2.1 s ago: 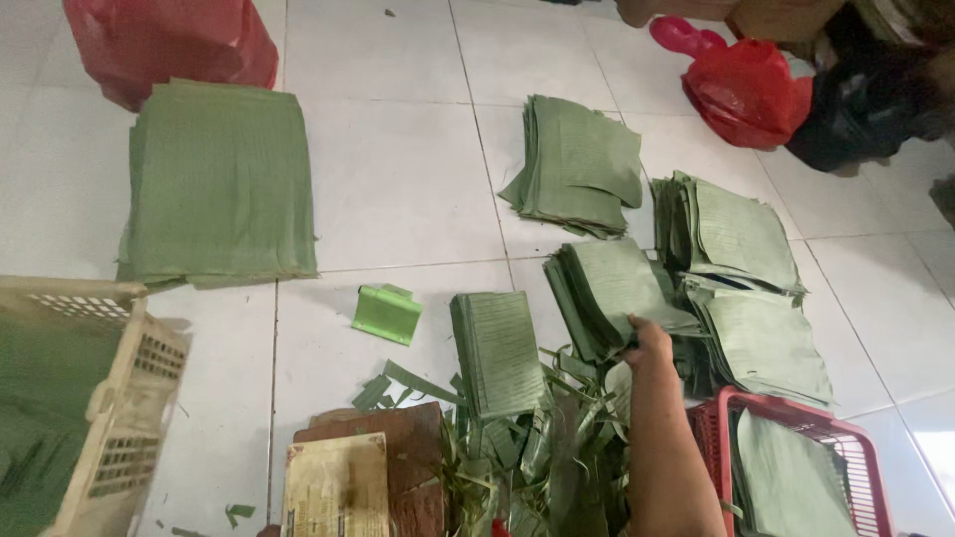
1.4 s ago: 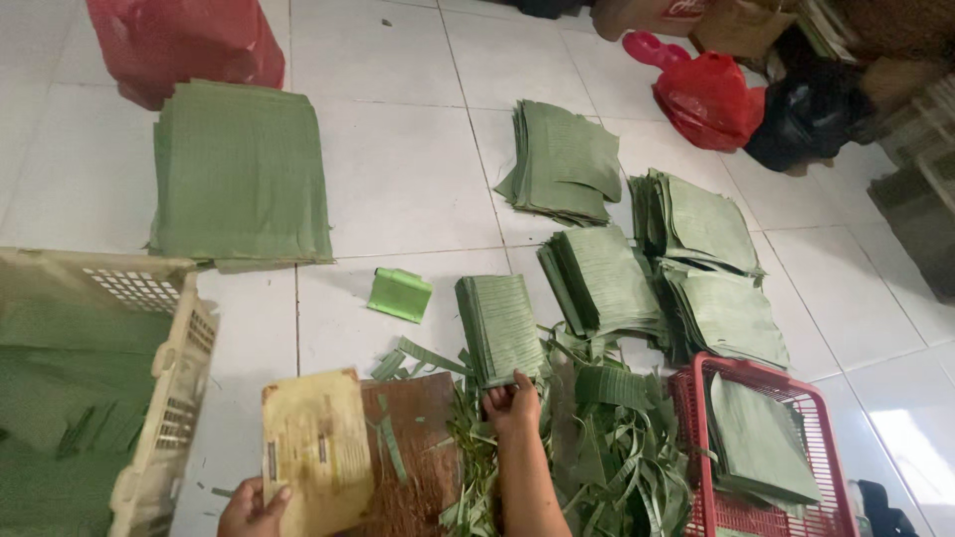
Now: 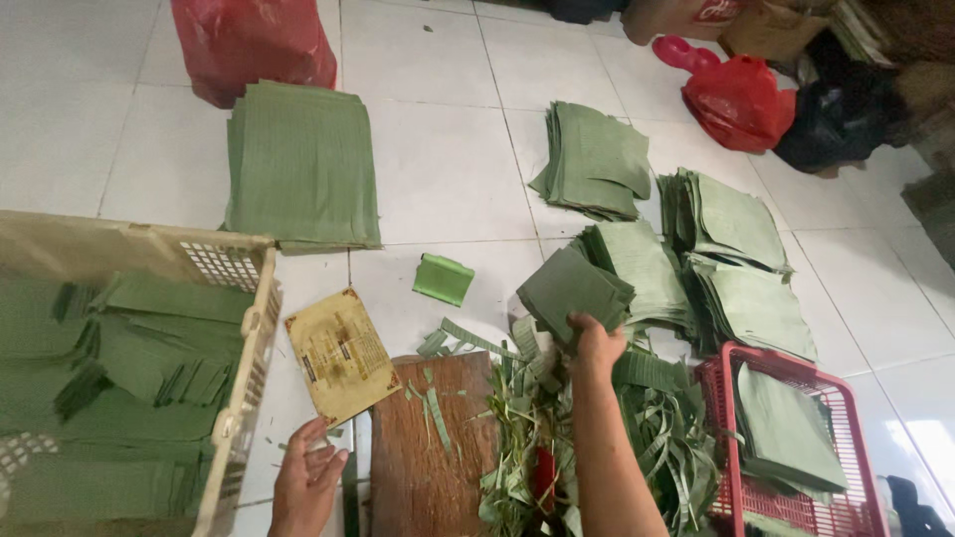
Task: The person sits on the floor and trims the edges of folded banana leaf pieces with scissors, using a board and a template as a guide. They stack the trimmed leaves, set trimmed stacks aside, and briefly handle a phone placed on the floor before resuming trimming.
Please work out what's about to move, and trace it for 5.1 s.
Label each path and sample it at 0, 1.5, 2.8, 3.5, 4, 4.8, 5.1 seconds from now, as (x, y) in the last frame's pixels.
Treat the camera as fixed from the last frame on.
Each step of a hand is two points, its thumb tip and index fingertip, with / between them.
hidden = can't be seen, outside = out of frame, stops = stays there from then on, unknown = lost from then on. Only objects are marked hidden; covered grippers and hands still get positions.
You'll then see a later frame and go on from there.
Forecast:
narrow stack of banana leaves: (575, 294) (419, 453) (420, 455) (416, 476) (402, 477) (408, 480) (400, 477)
left hand: (351, 447)/(324, 417) (387, 465)/(386, 430) (388, 461)/(387, 433) (377, 467)/(386, 442) stops
right hand: (576, 312)/(592, 302) (455, 482)/(468, 443) (464, 485)/(468, 453) (492, 433)/(494, 396) (454, 474)/(433, 451) (455, 480)/(438, 458) (441, 476)/(431, 459)

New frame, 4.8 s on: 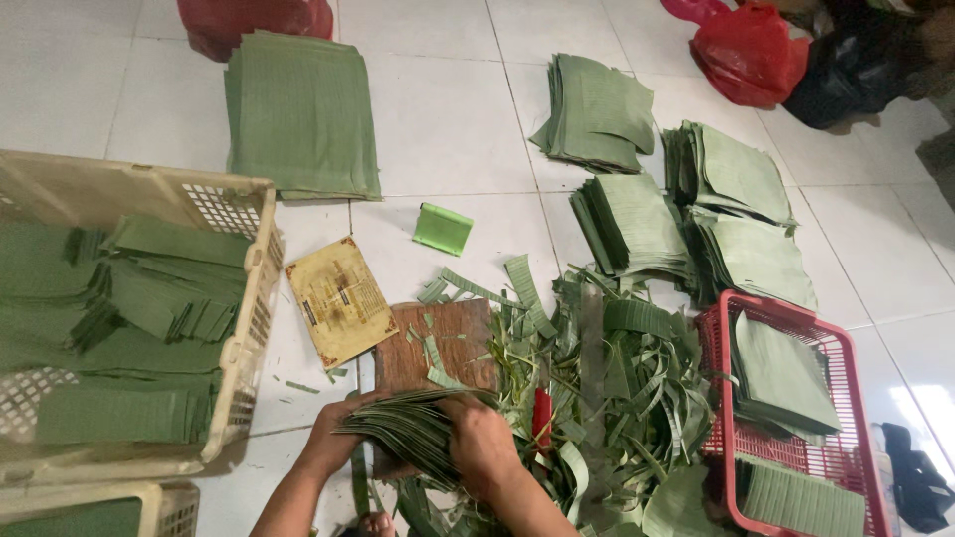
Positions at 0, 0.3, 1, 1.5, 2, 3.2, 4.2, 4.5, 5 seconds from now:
narrow stack of banana leaves: (412, 427) (405, 424) (407, 424) (403, 425) (414, 422) (418, 423) (423, 415) stops
single banana leaf piece: hidden hidden hidden hidden (539, 382) hidden (566, 397) stops
right hand: (457, 425)/(440, 405) (444, 421)/(433, 406) (427, 425)/(430, 391) (430, 415)/(422, 399) (543, 386)/(544, 359) (527, 316)/(528, 307) (502, 359)/(468, 350) (509, 380)/(492, 351) (538, 378)/(519, 363)

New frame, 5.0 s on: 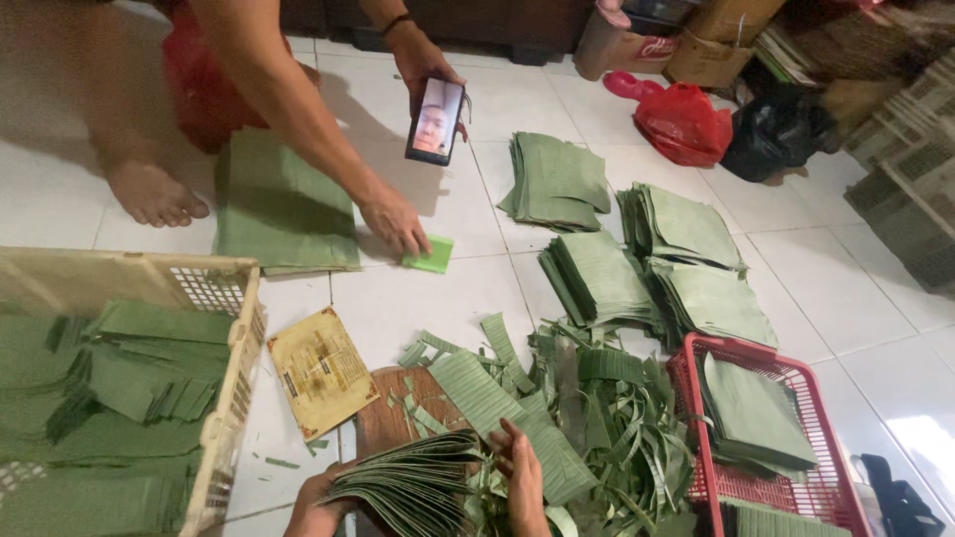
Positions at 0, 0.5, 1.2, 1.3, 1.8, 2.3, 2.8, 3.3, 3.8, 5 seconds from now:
right hand: (524, 436)/(505, 422) (510, 471)/(519, 446) (473, 506)/(487, 475) (470, 510)/(492, 474) (447, 492)/(459, 474) (442, 516)/(514, 447) (445, 507)/(493, 422) (446, 501)/(482, 418) (445, 495)/(467, 425) (443, 488)/(454, 436)

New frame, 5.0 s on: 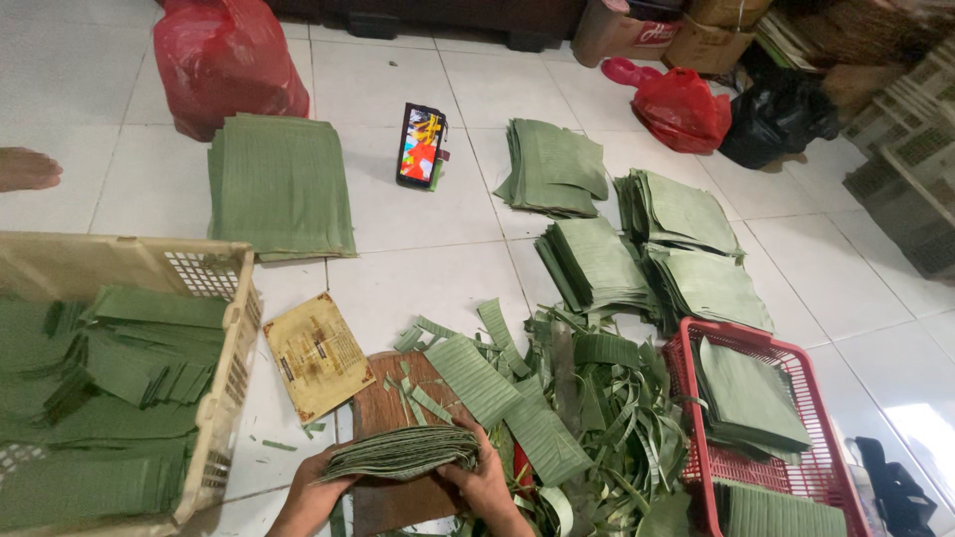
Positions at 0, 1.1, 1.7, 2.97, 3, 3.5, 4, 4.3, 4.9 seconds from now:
right hand: (440, 472)/(452, 422) (438, 473)/(455, 420) (438, 471)/(454, 418) (434, 473)/(450, 420) (434, 473)/(451, 419) (442, 468)/(447, 441) (441, 468)/(452, 438) (445, 470)/(453, 442) (446, 468)/(454, 446)

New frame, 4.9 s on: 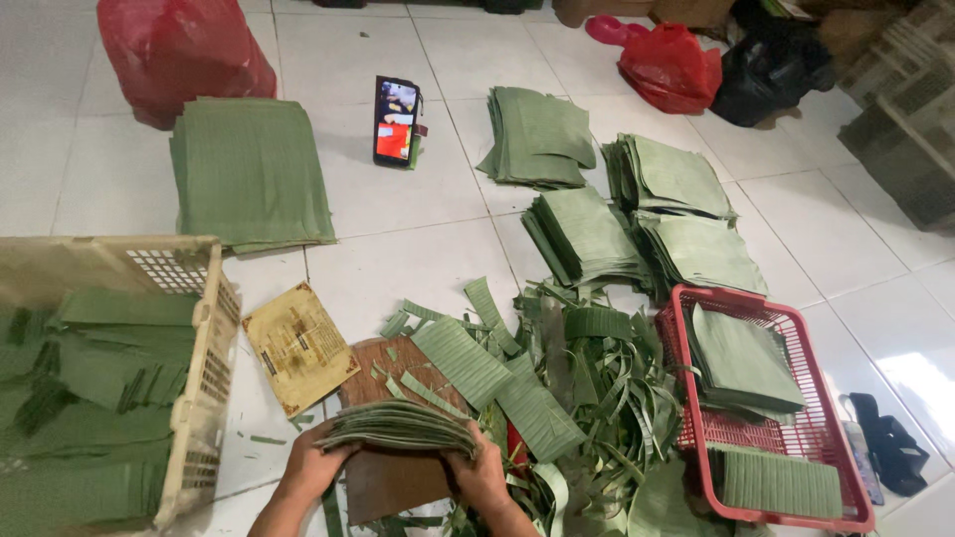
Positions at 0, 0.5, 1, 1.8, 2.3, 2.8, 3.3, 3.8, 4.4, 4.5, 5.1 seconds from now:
long metal ruler: (555, 358) (555, 358) (555, 358) (555, 358) (555, 358) (555, 358) (555, 358) (561, 363) (440, 409) (414, 419) (412, 438)
left hand: (364, 439)/(362, 417) (371, 405)/(353, 377) (365, 411)/(355, 384) (369, 430)/(365, 398) (369, 403)/(354, 362) (373, 399)/(378, 389) (401, 455)/(382, 406) (406, 460)/(383, 397) (409, 463)/(386, 394) (408, 463)/(386, 395) (408, 477)/(391, 392)
right hand: (444, 449)/(450, 427) (440, 467)/(442, 453) (433, 473)/(439, 455) (440, 458)/(451, 439) (429, 472)/(434, 461) (414, 470)/(419, 469) (507, 467)/(502, 471) (589, 452)/(601, 450) (514, 461)/(500, 489) (462, 487)/(455, 507) (442, 502)/(449, 509)

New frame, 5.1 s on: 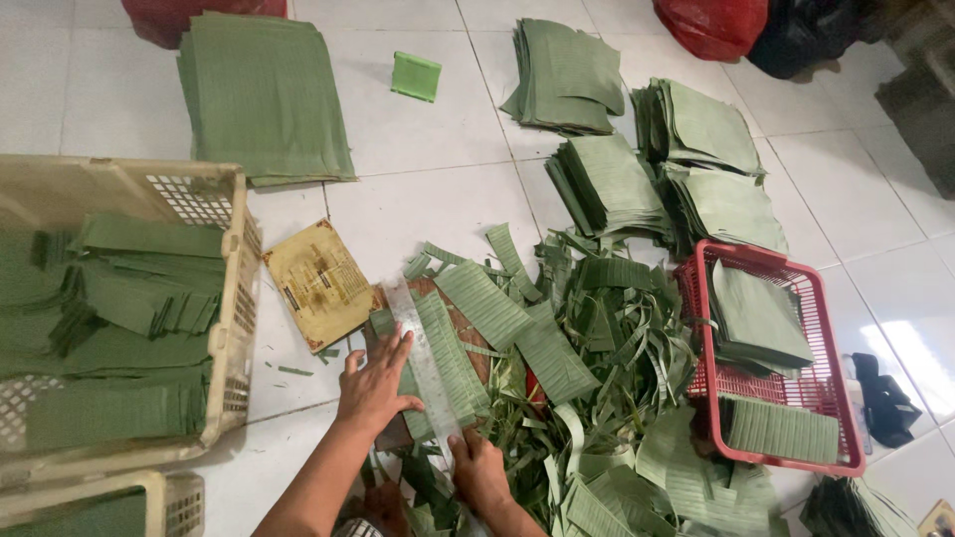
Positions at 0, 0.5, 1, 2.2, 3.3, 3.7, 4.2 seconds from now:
single banana leaf piece: (554, 357) (554, 357) (540, 334) (555, 271) stops
single banana leaf piece: (483, 304) (483, 304) (483, 304) (466, 293) (566, 332) stops
right hand: (453, 437)/(459, 443) (451, 439)/(456, 444) (532, 359)/(569, 339) (479, 322)/(498, 288) (488, 415)/(501, 418) (455, 453)/(467, 459) (470, 438)/(481, 442)

